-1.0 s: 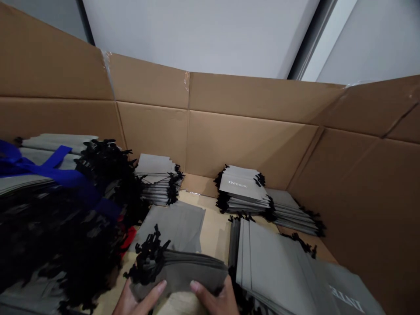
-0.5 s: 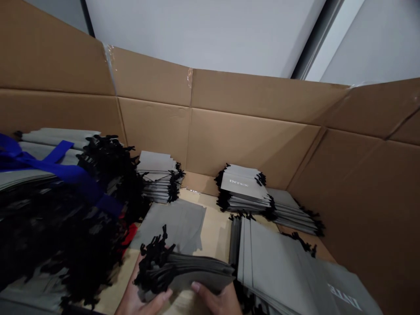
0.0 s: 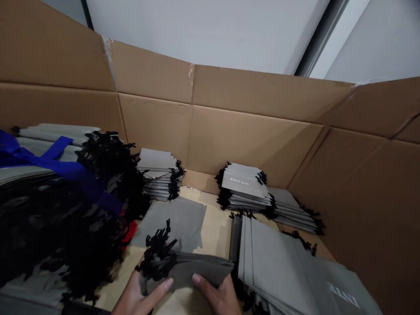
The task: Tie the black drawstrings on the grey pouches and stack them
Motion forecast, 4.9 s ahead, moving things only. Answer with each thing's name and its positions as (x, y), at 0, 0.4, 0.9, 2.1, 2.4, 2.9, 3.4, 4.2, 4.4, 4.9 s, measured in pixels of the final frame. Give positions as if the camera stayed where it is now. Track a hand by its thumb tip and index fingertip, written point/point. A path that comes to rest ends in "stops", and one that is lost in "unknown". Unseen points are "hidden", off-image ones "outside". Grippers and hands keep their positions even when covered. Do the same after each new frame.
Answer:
small stack of grey drawstring pouches: (185, 269) (182, 244) (184, 247) (188, 249) (188, 250) (189, 246) (189, 246) (191, 243) stops
right hand: (198, 276)/(199, 259) (194, 236)/(197, 228) (196, 239)/(201, 231) (168, 290)/(172, 265) (173, 283)/(172, 273) (177, 274)/(173, 270) (175, 279)/(169, 281) (178, 271)/(172, 269) (173, 280)/(170, 272) (176, 277)/(170, 277)

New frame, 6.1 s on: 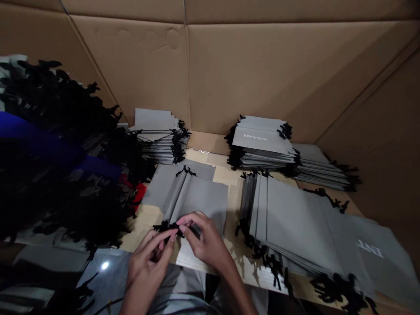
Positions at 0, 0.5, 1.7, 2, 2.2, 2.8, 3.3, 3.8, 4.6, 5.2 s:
left hand: (174, 237)/(175, 232) (181, 242)/(173, 232) (171, 237)/(171, 231) (169, 234)/(169, 225) (172, 231)/(169, 225) (175, 233)/(170, 228) (178, 230)/(174, 229) (173, 243)/(174, 231) (178, 237)/(176, 224) (179, 245)/(180, 241)
right hand: (181, 226)/(176, 225) (176, 231)/(172, 227) (175, 230)/(170, 225) (176, 230)/(174, 227) (177, 230)/(175, 228) (179, 232)/(175, 232) (181, 231)/(179, 232) (183, 234)/(180, 231) (192, 239)/(186, 235) (193, 244)/(188, 240)

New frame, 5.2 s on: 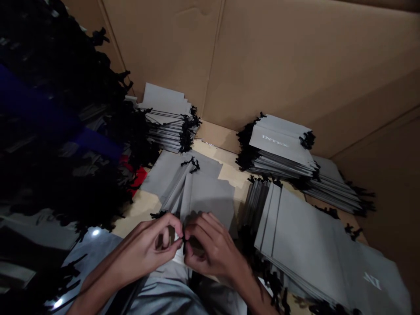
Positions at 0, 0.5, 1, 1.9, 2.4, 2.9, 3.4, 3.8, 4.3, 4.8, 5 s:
left hand: (175, 241)/(176, 237) (177, 250)/(172, 242) (182, 245)/(168, 237) (185, 237)/(170, 235) (175, 242)/(174, 239) (178, 246)/(168, 238) (181, 232)/(183, 225) (176, 239)/(180, 231) (178, 241)/(179, 231) (182, 233)/(176, 222) (180, 235)/(176, 222)
right hand: (190, 243)/(186, 239) (191, 250)/(185, 244) (189, 244)/(184, 242) (194, 237)/(186, 235) (193, 244)/(185, 243) (192, 244)/(185, 243) (189, 233)/(185, 230) (190, 240)/(183, 237) (189, 244)/(184, 241) (192, 237)/(185, 232) (193, 233)/(183, 225)

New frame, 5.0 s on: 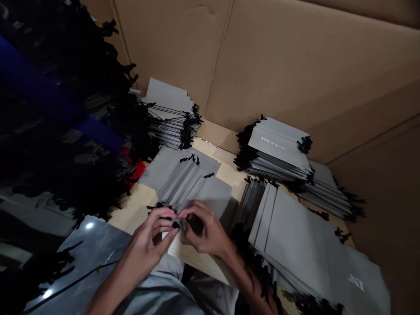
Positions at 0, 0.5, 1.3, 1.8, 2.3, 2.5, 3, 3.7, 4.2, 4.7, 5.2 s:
left hand: (175, 228)/(172, 215) (172, 227)/(166, 215) (168, 226)/(166, 216) (171, 219)/(156, 216) (169, 222)/(178, 217) (172, 221)/(177, 219) (174, 217)/(176, 222) (175, 216)/(177, 219) (175, 215)/(175, 217) (175, 217)/(175, 223) (175, 218)/(167, 233)
right hand: (188, 227)/(179, 218) (182, 228)/(172, 220) (175, 222)/(174, 219) (178, 218)/(176, 215) (179, 217)/(178, 220) (179, 220)/(179, 223) (179, 217)/(178, 213) (181, 214)/(183, 220) stops

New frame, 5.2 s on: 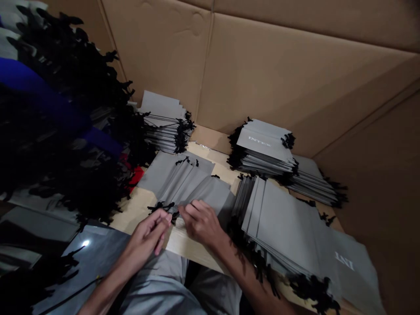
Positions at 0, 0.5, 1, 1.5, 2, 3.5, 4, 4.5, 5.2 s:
left hand: (174, 214)/(167, 230) (175, 216)/(174, 225) (146, 202)/(148, 205) (166, 211)/(169, 208) (178, 212)/(169, 211) (181, 213)/(177, 207) (179, 211)/(174, 207) (178, 213)/(174, 209) (178, 218)/(177, 217)

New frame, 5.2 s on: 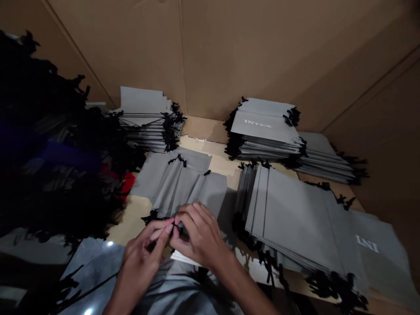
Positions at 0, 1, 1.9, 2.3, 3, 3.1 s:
left hand: (172, 227)/(173, 223) (168, 238)/(167, 240) (179, 228)/(178, 229) (178, 235)/(175, 229) (170, 247)/(169, 244) (171, 244)/(172, 240)
right hand: (176, 227)/(175, 224) (173, 240)/(178, 237) (181, 234)/(174, 230) (185, 232)/(177, 230) (181, 239)/(177, 238) (183, 238)/(176, 234)

